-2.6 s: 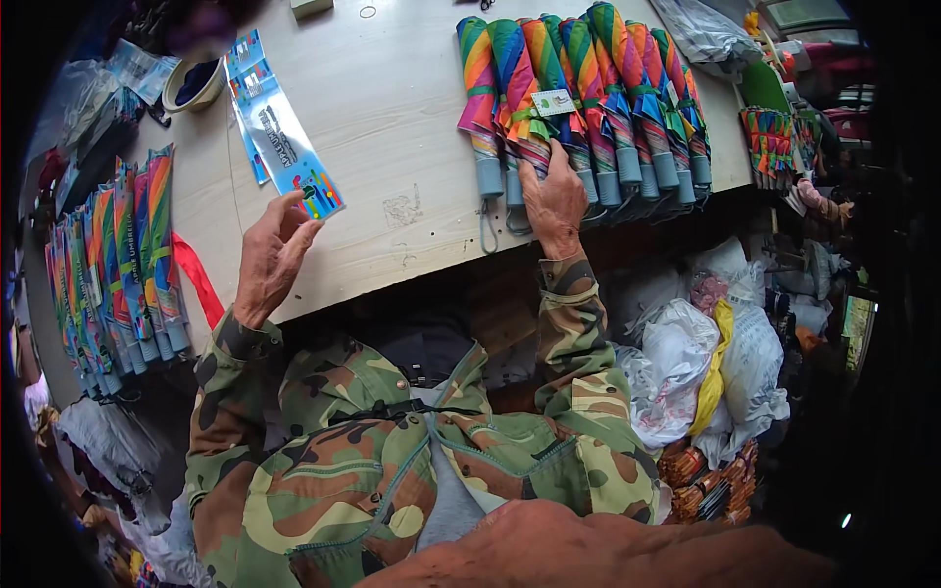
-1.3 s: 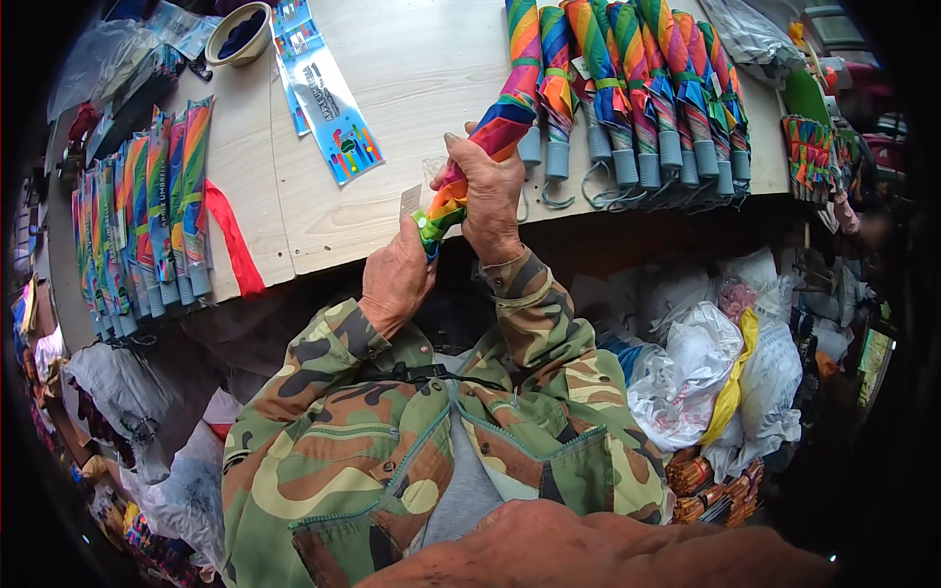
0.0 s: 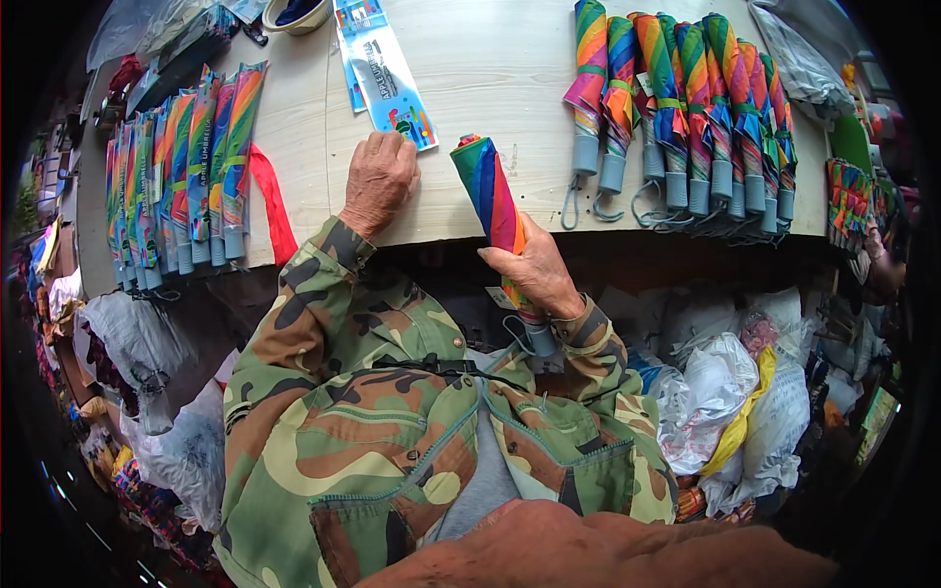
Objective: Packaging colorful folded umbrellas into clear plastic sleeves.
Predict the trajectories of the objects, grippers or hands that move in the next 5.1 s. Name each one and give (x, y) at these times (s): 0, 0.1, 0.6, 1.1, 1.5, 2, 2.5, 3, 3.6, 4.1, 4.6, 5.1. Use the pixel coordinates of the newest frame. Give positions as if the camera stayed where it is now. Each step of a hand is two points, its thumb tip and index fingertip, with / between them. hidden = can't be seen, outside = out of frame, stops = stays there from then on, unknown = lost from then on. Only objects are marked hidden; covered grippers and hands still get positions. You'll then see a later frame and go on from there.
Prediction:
rainbow folded umbrella: (509, 243) (509, 246) (503, 241) (507, 233) (496, 212) (489, 215) (516, 224) (493, 228) (471, 215) (469, 238) (467, 235) (445, 226)
clear plastic sleeve with blue print: (387, 76) (384, 73) (382, 72) (385, 78) (385, 93) (388, 100) (388, 97) (387, 94) (383, 93) (397, 112) (399, 127) (380, 117)
left hand: (411, 163)/(407, 150) (409, 163)/(405, 153) (401, 158)/(401, 144) (409, 157)/(407, 150) (431, 175)/(426, 170) (423, 171)/(427, 178) (420, 176)/(423, 171) (423, 156)/(391, 145) (410, 151)/(398, 145) (408, 186)/(447, 170) (409, 167)/(434, 151) (412, 165)/(418, 171)
right hand: (486, 252)/(495, 222) (484, 256)/(493, 226) (482, 254)/(493, 219) (485, 250)/(497, 213) (496, 246)/(501, 186) (511, 256)/(487, 217) (517, 249)/(490, 213) (502, 253)/(486, 215) (491, 262)/(486, 224) (476, 280)/(455, 258) (460, 254)/(436, 247) (427, 272)/(435, 224)

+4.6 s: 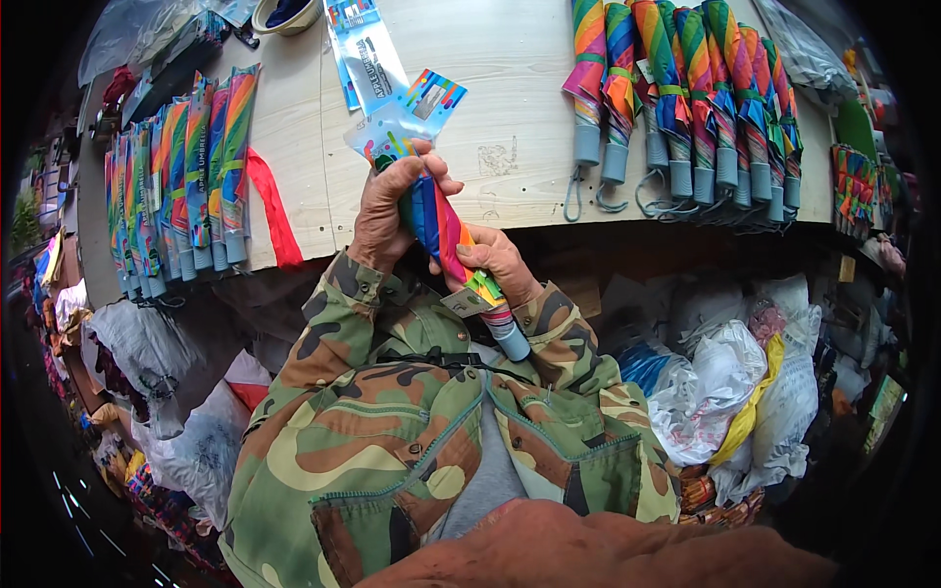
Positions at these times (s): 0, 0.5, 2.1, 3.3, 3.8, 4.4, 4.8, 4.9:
rainbow folded umbrella: (453, 253) (438, 244) (332, 192) (161, 174) (151, 198) stops
rainbow folded umbrella: (588, 76) (588, 76) (588, 76) (608, 77) (445, 141) (503, 210) (497, 192) (505, 203)
clear plastic sleeve with blue print: (391, 125) (373, 115) (281, 131) (165, 160) hidden hidden hidden hidden
left hand: (404, 165)/(430, 146) (408, 162)/(415, 167) (311, 134)/(337, 134) (188, 204)/(164, 222) (467, 164)/(475, 172) (480, 273)/(478, 249) (470, 260)/(455, 222) (479, 278)/(463, 237)
right hand: (461, 251)/(437, 244) (428, 270)/(434, 221) (415, 281)/(448, 216) (587, 146)/(617, 125) (473, 238)/(478, 203) (576, 109)/(550, 74) (502, 122)/(508, 113) (502, 132)/(505, 126)

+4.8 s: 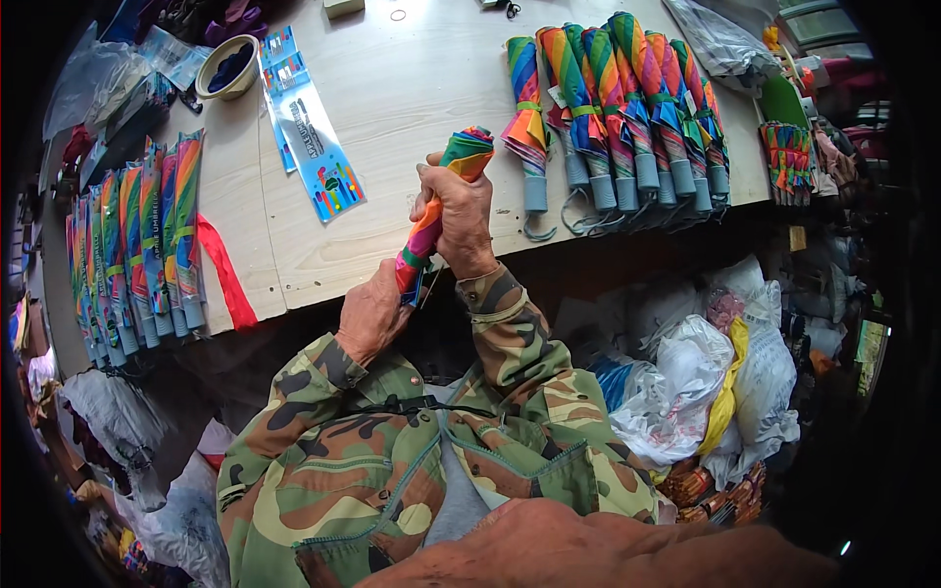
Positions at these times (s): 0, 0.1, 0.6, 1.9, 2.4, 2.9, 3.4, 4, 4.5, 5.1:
rainbow folded umbrella: (426, 235) (432, 245) (385, 278) (435, 276) (436, 279) (414, 254) (420, 245) (417, 260) (419, 261) (433, 254)
clear plastic sleeve with blue print: (312, 140) (312, 140) (312, 140) (308, 136) (312, 146) (316, 152) (317, 157) (319, 155) (316, 157) (324, 155)
left hand: (414, 304)/(395, 270) (423, 319)/(404, 283) (379, 233)/(385, 228) (330, 211)/(326, 203) (326, 222)/(327, 205) (360, 227)/(353, 225) (350, 214)/(356, 220) (352, 214)/(358, 224) (352, 215)/(354, 223) (363, 242)/(354, 241)
right hand: (425, 170)/(430, 160) (424, 179)/(427, 173) (375, 301)/(374, 283) (417, 274)/(424, 260) (417, 277)/(423, 261) (419, 279)/(418, 216) (433, 264)/(428, 213) (432, 272)/(407, 236) (432, 270)/(404, 235) (441, 272)/(428, 226)

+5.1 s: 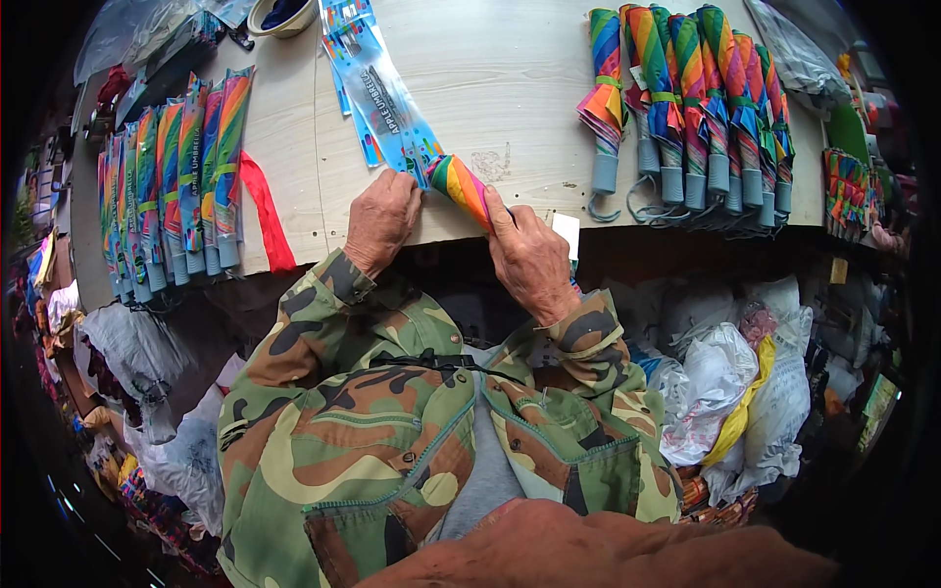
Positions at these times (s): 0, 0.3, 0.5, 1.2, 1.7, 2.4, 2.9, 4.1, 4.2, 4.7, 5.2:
rainbow folded umbrella: (496, 220) (497, 221) (497, 222) (495, 233) (502, 229) (483, 235) (469, 248) (455, 282) (458, 279) (443, 267) (417, 253)
clear plastic sleeve with blue print: (382, 101) (379, 105) (378, 104) (370, 111) (361, 114) (331, 129) (330, 137) (360, 148) (363, 149) (376, 129) (330, 149)
left hand: (416, 195)/(405, 194) (403, 186)/(401, 175) (416, 190)/(417, 176) (415, 182)/(426, 176) (415, 178)/(423, 179) (408, 173)/(393, 175) (387, 183)/(397, 182) (391, 239)/(442, 216) (400, 229)/(455, 198) (414, 213)/(429, 190) (360, 170)/(373, 171)
right hand: (495, 236)/(488, 187) (498, 239)/(497, 187) (496, 239)/(497, 186) (501, 245)/(483, 206) (504, 237)/(480, 200) (489, 244)/(466, 207) (478, 255)/(459, 221) (466, 279)/(438, 269) (464, 266)/(433, 248) (428, 261)/(421, 228) (452, 250)/(463, 247)

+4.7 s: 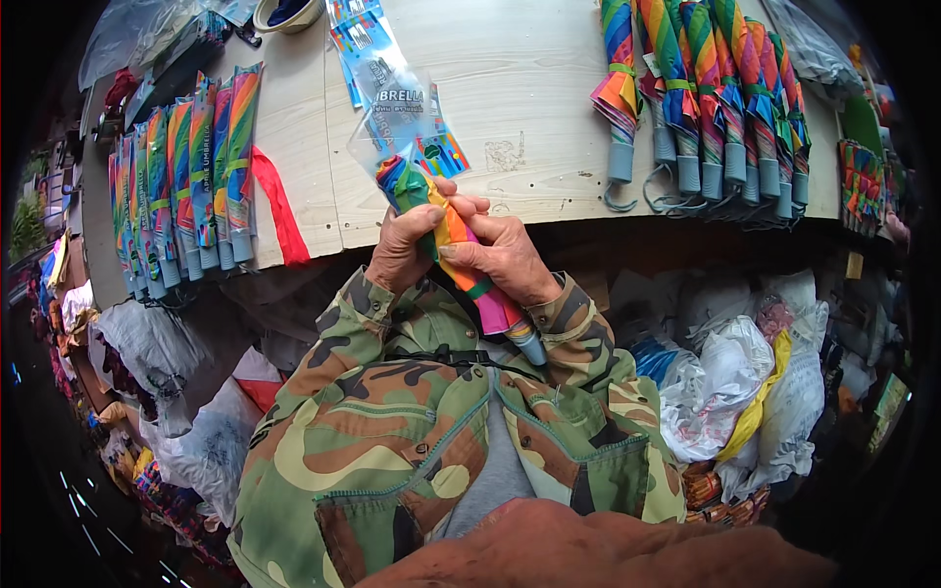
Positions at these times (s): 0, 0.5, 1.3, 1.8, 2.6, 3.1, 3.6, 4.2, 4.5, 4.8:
rainbow folded umbrella: (462, 257) (434, 241) (438, 259) (438, 254) (438, 252) (423, 242) (426, 236) (424, 234) (387, 210) (403, 154)
clear plastic sleeve with blue print: (394, 118) (346, 137) (341, 138) (362, 137) (372, 145) (359, 149) (352, 137) (364, 125) (313, 131) (387, 123)
left hand: (433, 202)/(447, 180) (378, 159)/(391, 160) (347, 154)/(389, 154) (380, 158)/(409, 165) (419, 192)/(433, 185) (387, 179)/(415, 171) (429, 221)/(435, 189) (427, 207)/(451, 195) (360, 155)/(380, 149) (455, 203)/(468, 193)
right hand: (446, 251)/(439, 217) (471, 240)/(482, 238) (493, 254)/(490, 231) (435, 247)/(456, 225) (440, 238)/(451, 224) (427, 255)/(440, 222) (432, 260)/(452, 218) (435, 233)/(431, 218) (435, 294)/(455, 251) (439, 246)/(454, 225)

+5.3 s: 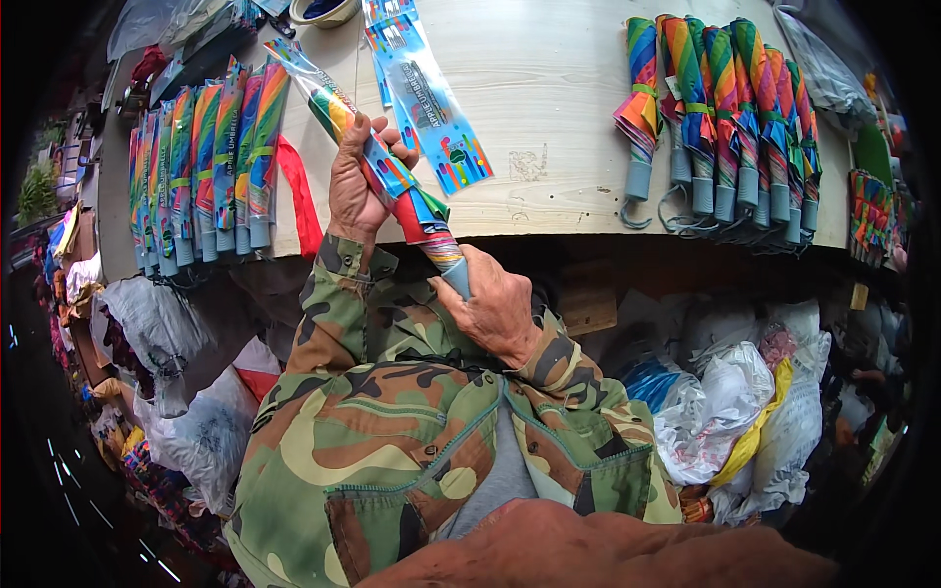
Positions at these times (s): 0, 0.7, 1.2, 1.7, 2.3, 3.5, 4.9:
rainbow folded umbrella: (394, 188) (279, 159) (125, 194) (139, 180) (127, 200) stops
rainbow folded umbrella: (641, 107) (641, 107) (641, 107) (652, 104) (542, 99) (536, 197) (548, 235)
clear plastic sleeve with blue print: (341, 121) (270, 136) (124, 183) (139, 172) (126, 188) stops
left hand: (353, 123)/(383, 124) (337, 173)/(339, 186) (138, 207)/(124, 222) (151, 203)/(141, 204) (307, 165)/(301, 139) (509, 274)/(486, 236) (442, 178)/(442, 165)
right hand: (435, 286)/(457, 246) (420, 287)/(453, 200) (606, 162)/(639, 151) (643, 159)/(671, 141) (547, 209)/(582, 169) (531, 133)/(542, 122) (530, 257)/(550, 244)

